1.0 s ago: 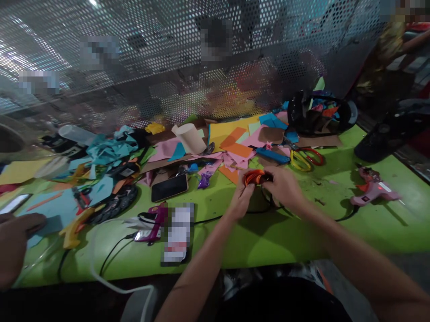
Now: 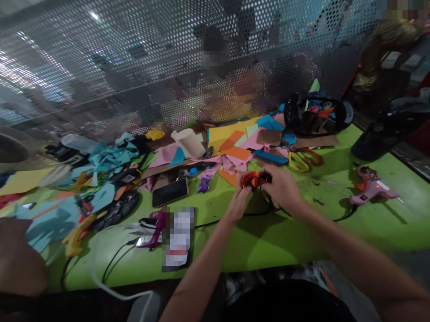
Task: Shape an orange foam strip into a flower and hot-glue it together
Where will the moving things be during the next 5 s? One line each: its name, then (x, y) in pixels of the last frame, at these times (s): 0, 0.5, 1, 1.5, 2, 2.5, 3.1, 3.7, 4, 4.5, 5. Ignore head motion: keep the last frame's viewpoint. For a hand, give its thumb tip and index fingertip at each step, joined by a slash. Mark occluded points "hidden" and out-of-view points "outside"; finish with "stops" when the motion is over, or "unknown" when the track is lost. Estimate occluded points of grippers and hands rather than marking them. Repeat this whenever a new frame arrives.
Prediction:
orange foam strip: (252, 180) (252, 180) (245, 176) (243, 179) (249, 180) (254, 184) (246, 196) (246, 196) hidden hidden hidden
round brown flower base: hidden hidden hidden hidden hidden (226, 176) (239, 175) (245, 179) (247, 181) stops
pink hot glue gun: (374, 187) (374, 187) (374, 187) (374, 187) (374, 187) (374, 187) (373, 188) (376, 181) (372, 177) (295, 190) (286, 189)
left hand: (251, 186)/(253, 175) (251, 184)/(255, 172) (246, 182)/(248, 168) (243, 180)/(242, 171) (247, 182)/(248, 176) (238, 185)/(230, 168) (249, 182)/(240, 171) (252, 188)/(248, 175) (256, 190)/(254, 180) (255, 190)/(255, 180) (257, 193)/(258, 180)
right hand: (261, 181)/(258, 180) (262, 179)/(255, 181) (258, 177)/(251, 174) (252, 187)/(246, 187) (256, 181)/(250, 176) (267, 178)/(261, 179) (380, 193)/(379, 196) (374, 188)/(380, 194) (357, 200)/(353, 187) (285, 205)/(289, 200) (275, 202)/(282, 200)

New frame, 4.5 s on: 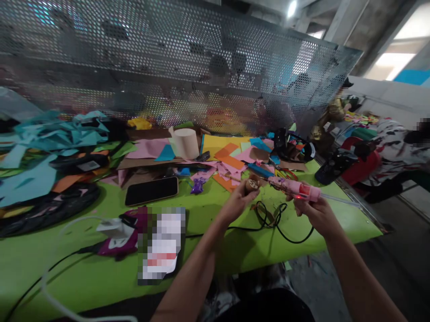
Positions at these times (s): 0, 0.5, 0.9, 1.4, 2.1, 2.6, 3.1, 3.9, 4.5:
pink hot glue gun: (298, 190) (288, 190) (287, 190) (288, 191) (288, 190) (289, 190) (291, 191) stops
left hand: (262, 191)/(259, 184) (263, 194)/(261, 184) (262, 194)/(261, 186) (261, 193)/(260, 185) (258, 192)/(256, 188) (257, 192)/(255, 187) (255, 191)/(254, 187) stops
right hand: (293, 199)/(290, 199) (281, 199)/(284, 200) (279, 199)/(283, 199) (280, 198)/(285, 202) (281, 196)/(288, 201) (282, 197)/(289, 202) (284, 199)/(287, 199) stops

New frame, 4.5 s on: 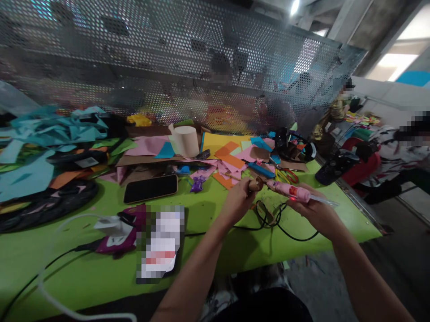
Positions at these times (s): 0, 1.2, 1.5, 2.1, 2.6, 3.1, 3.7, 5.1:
orange foam strip: hidden hidden (246, 195) (246, 195) (243, 194) (251, 175) (261, 181) (266, 180)
round brown flower base: (255, 184) (253, 182) (243, 177) (231, 172) (223, 171) (232, 174) (242, 181) (241, 182)
pink hot glue gun: (293, 192) (296, 193) (331, 187) (327, 201) stops
left hand: (254, 192)/(254, 188) (254, 190)/(253, 184) (251, 182)/(247, 177) (242, 175)/(236, 167) (236, 173)/(229, 168) (244, 176)/(239, 176) (254, 189)/(249, 176) (257, 189)/(249, 176)
right hand: (286, 200)/(291, 203) (290, 200)/(293, 203) (326, 188)/(316, 194) (325, 200)/(332, 212) (245, 202)/(247, 192) (254, 181)/(259, 182) (258, 183)/(257, 180) (262, 180)/(260, 177)

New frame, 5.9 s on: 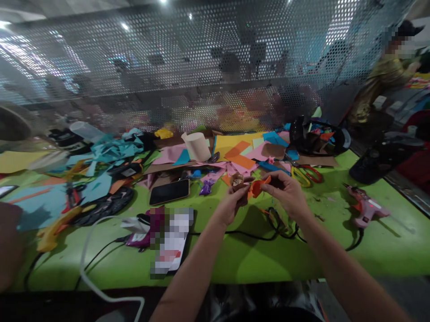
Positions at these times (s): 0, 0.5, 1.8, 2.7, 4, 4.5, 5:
round brown flower base: (239, 183) (244, 188) (253, 188) (256, 191) (251, 188) stops
left hand: (252, 186)/(253, 180) (260, 192)/(253, 187) (256, 196)/(257, 188) (264, 206)/(262, 188) (265, 196)/(257, 189) (264, 197)/(256, 189) (260, 196)/(256, 188)
right hand: (261, 186)/(264, 181) (264, 182)/(271, 183) (263, 185)/(274, 190) (261, 188)/(271, 194) (259, 192)/(260, 195) (257, 195)/(256, 194) (261, 193)/(254, 194)

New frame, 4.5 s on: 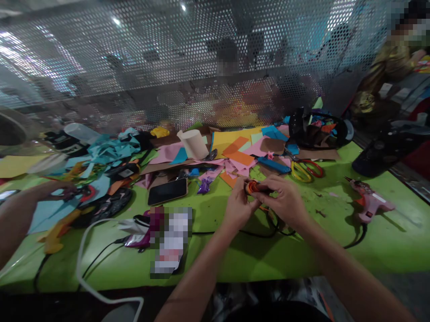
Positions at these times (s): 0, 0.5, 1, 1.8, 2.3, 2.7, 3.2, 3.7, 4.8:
orange foam strip: (252, 187) (251, 188) (250, 188) (255, 196) (256, 195) (256, 197) (257, 200) (259, 202) (258, 195)
left hand: (263, 194)/(254, 186) (258, 193)/(254, 186) (254, 196)/(251, 185) (257, 198)/(252, 185) (258, 199)/(254, 186) (258, 203)/(256, 189) (259, 205)/(257, 192) (261, 206)/(258, 190) (263, 201)/(262, 190)
right hand: (254, 193)/(253, 192) (258, 191)/(252, 192) (255, 194)/(250, 186) (258, 186)/(270, 193) (259, 187)/(266, 190) (258, 190)/(260, 191) (259, 193)/(257, 195) (264, 195)/(255, 198) (266, 193)/(255, 189)

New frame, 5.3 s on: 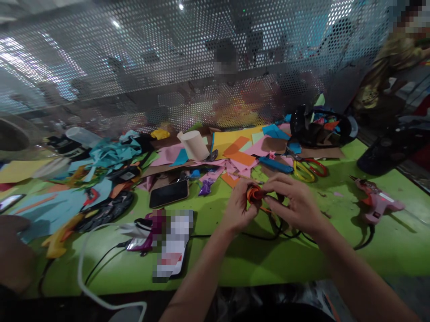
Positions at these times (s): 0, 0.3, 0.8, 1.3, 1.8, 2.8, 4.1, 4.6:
orange foam strip: (255, 194) (254, 194) (257, 196) (255, 197) (255, 199) (255, 198) (263, 205) (265, 207)
right hand: (267, 198)/(258, 195) (267, 198)/(256, 199) (266, 198)/(260, 204) (268, 200)/(260, 201) (269, 189)/(270, 188) (268, 192)/(264, 193) (270, 193)/(267, 198) (271, 195)/(265, 197)

